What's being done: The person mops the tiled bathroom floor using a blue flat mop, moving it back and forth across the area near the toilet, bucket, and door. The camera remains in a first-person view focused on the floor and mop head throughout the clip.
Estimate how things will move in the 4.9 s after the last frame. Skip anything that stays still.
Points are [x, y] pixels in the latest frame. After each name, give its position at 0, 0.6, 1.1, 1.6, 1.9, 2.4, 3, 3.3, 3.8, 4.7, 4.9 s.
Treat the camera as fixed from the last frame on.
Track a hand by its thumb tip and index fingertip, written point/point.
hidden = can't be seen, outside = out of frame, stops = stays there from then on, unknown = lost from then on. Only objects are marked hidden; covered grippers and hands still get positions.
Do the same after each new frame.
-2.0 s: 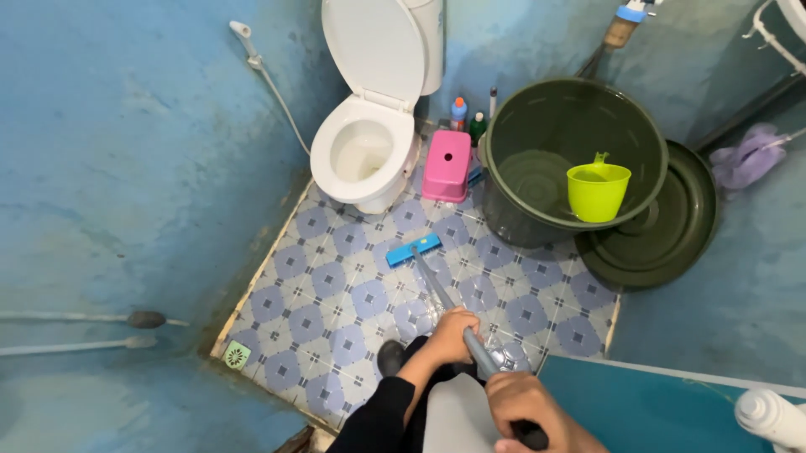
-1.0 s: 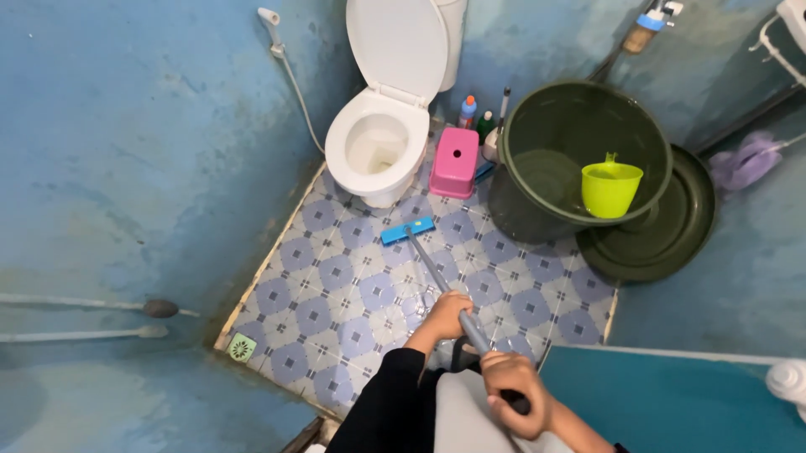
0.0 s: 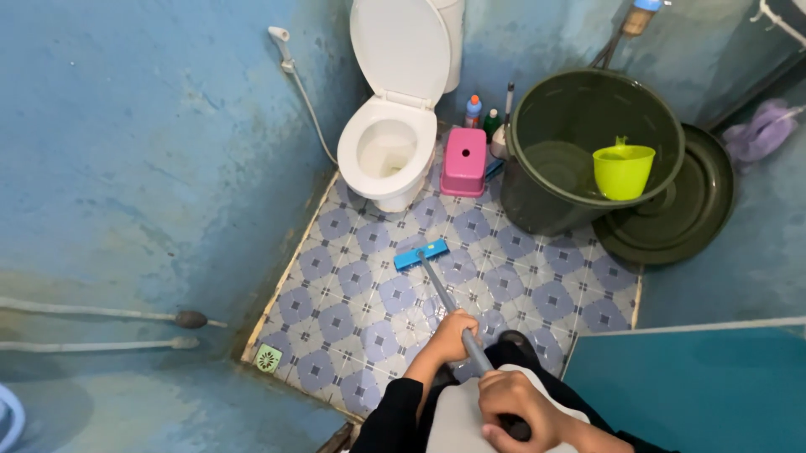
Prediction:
blue flat mop with grey handle: [438, 286] [455, 262] [441, 286] [447, 301] [443, 272] [472, 279] [494, 271] [498, 248] [508, 268] [524, 263] [523, 266]
left hand: [479, 339]/[467, 340] [469, 302]/[475, 277] [488, 362]/[482, 358] [525, 432]/outside [506, 388]/[497, 419] [514, 403]/[505, 438] [528, 386]/[526, 427] [535, 361]/[517, 389] [551, 381]/[531, 412] [576, 373]/[553, 402] [570, 376]/[546, 405]
right hand: [480, 426]/[503, 428] [499, 351]/[517, 351] [466, 331]/[431, 308] [455, 371]/[462, 365] [461, 350]/[464, 348] [467, 369]/[479, 358] [486, 353]/[494, 349] [492, 331]/[499, 327] [491, 352]/[507, 346] [507, 339]/[519, 337] [511, 341]/[520, 337]

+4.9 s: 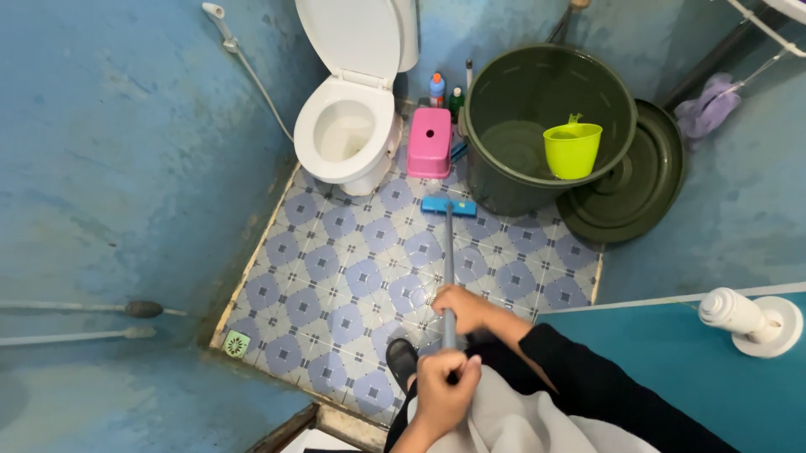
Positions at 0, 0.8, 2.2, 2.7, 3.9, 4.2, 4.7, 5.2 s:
blue flat mop with grey handle: [448, 249] [444, 246] [425, 256] [416, 275] [401, 231] [409, 245] [405, 217] [405, 206]
left hand: [477, 358]/[450, 387] [457, 359]/[432, 388] [496, 341]/[478, 367] [501, 374]/[491, 395] [496, 342]/[484, 351] [508, 349]/[488, 362] [500, 311]/[485, 316] [511, 290]/[499, 296]
right hand: [444, 324]/[452, 320] [434, 323]/[436, 322] [429, 307]/[434, 314] [433, 330]/[433, 336] [429, 292]/[429, 296] [442, 303]/[437, 303] [440, 275]/[439, 277] [441, 264]/[442, 263]

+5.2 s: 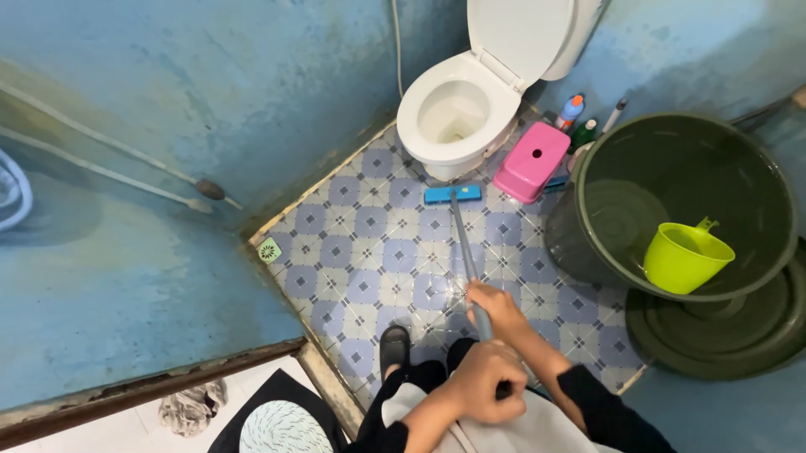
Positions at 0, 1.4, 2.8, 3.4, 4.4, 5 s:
blue flat mop with grey handle: [463, 242] [452, 256] [397, 300] [374, 285] [311, 268] [303, 257]
left hand: [518, 399]/[503, 398] [493, 413]/[480, 415] outside [417, 438]/outside [329, 399]/[326, 406] [312, 392]/[304, 401]
right hand: [469, 308]/[470, 308] [456, 312]/[456, 319] [416, 366]/[416, 375] [398, 340]/[398, 349] [332, 317]/[333, 325] [330, 316]/[327, 315]

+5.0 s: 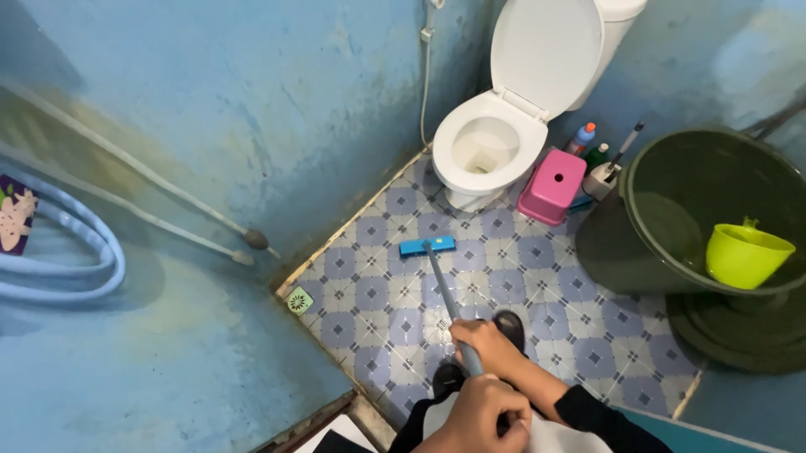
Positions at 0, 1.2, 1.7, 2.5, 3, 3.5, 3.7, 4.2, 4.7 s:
blue flat mop with grey handle: [442, 284] [442, 142] [452, 142] [441, 142] [451, 159] [429, 161] [434, 180] [418, 174] [407, 191]
left hand: [520, 421]/[516, 431] [528, 199]/[529, 205] [563, 179]/[554, 188] [551, 181]/[549, 188] [592, 161]/[564, 196] [542, 194]/[542, 205] [555, 202]/[566, 207] [532, 203]/[534, 213] [520, 222]/[521, 232]
right hand: [461, 346]/[459, 345] [462, 201]/[466, 201] [477, 207]/[483, 209] [469, 199]/[472, 200] [490, 222]/[482, 222] [472, 208]/[472, 207] [468, 227]/[474, 223] [456, 222]/[464, 221] [445, 239]/[452, 236]

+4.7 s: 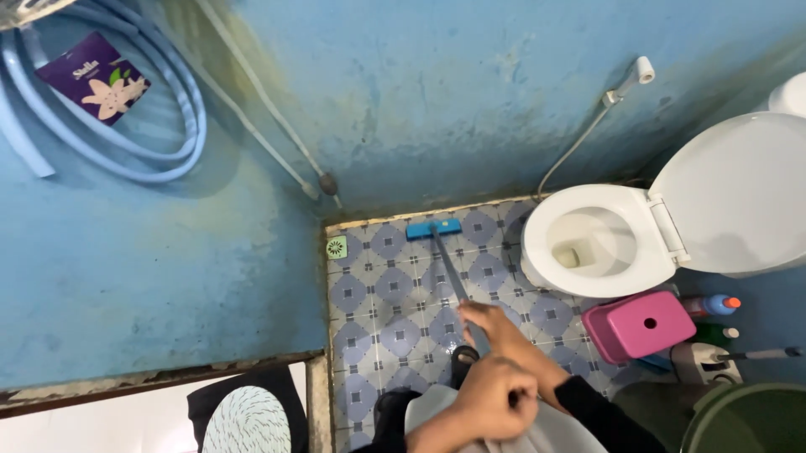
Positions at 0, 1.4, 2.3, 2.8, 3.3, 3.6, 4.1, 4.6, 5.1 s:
blue flat mop with grey handle: [450, 268] [388, 328] [354, 330] [339, 333] [347, 286] [343, 305] [343, 288] [320, 296] [311, 339]
left hand: [523, 397]/[513, 411] outside outside outside [387, 417]/[383, 432] [380, 445]/outside [382, 422]/[380, 439] [338, 421]/[340, 438] outside
right hand: [458, 331]/[464, 335] [406, 392]/[407, 399] [377, 381]/[382, 394] [372, 398]/[371, 409] [371, 346]/[374, 350] [371, 369]/[369, 373] [366, 350]/[368, 357] [343, 355]/[348, 360] [337, 417]/[338, 419]

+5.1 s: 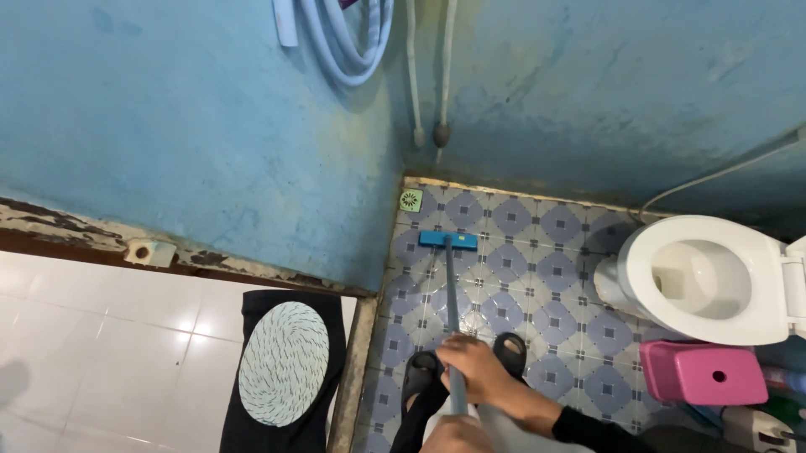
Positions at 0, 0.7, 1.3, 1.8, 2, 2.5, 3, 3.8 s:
blue flat mop with grey handle: [451, 287] [435, 257] [412, 263] [406, 308] [411, 288] [406, 354] [443, 359] [530, 441]
left hand: outside [480, 418]/[480, 433] [436, 404]/[437, 419] outside outside outside outside outside
right hand: [448, 366]/[450, 368] [442, 331]/[442, 336] [416, 325]/[419, 325] [410, 377]/[407, 383] [414, 352]/[416, 358] [403, 408]/[400, 412] [441, 407]/[449, 422] outside

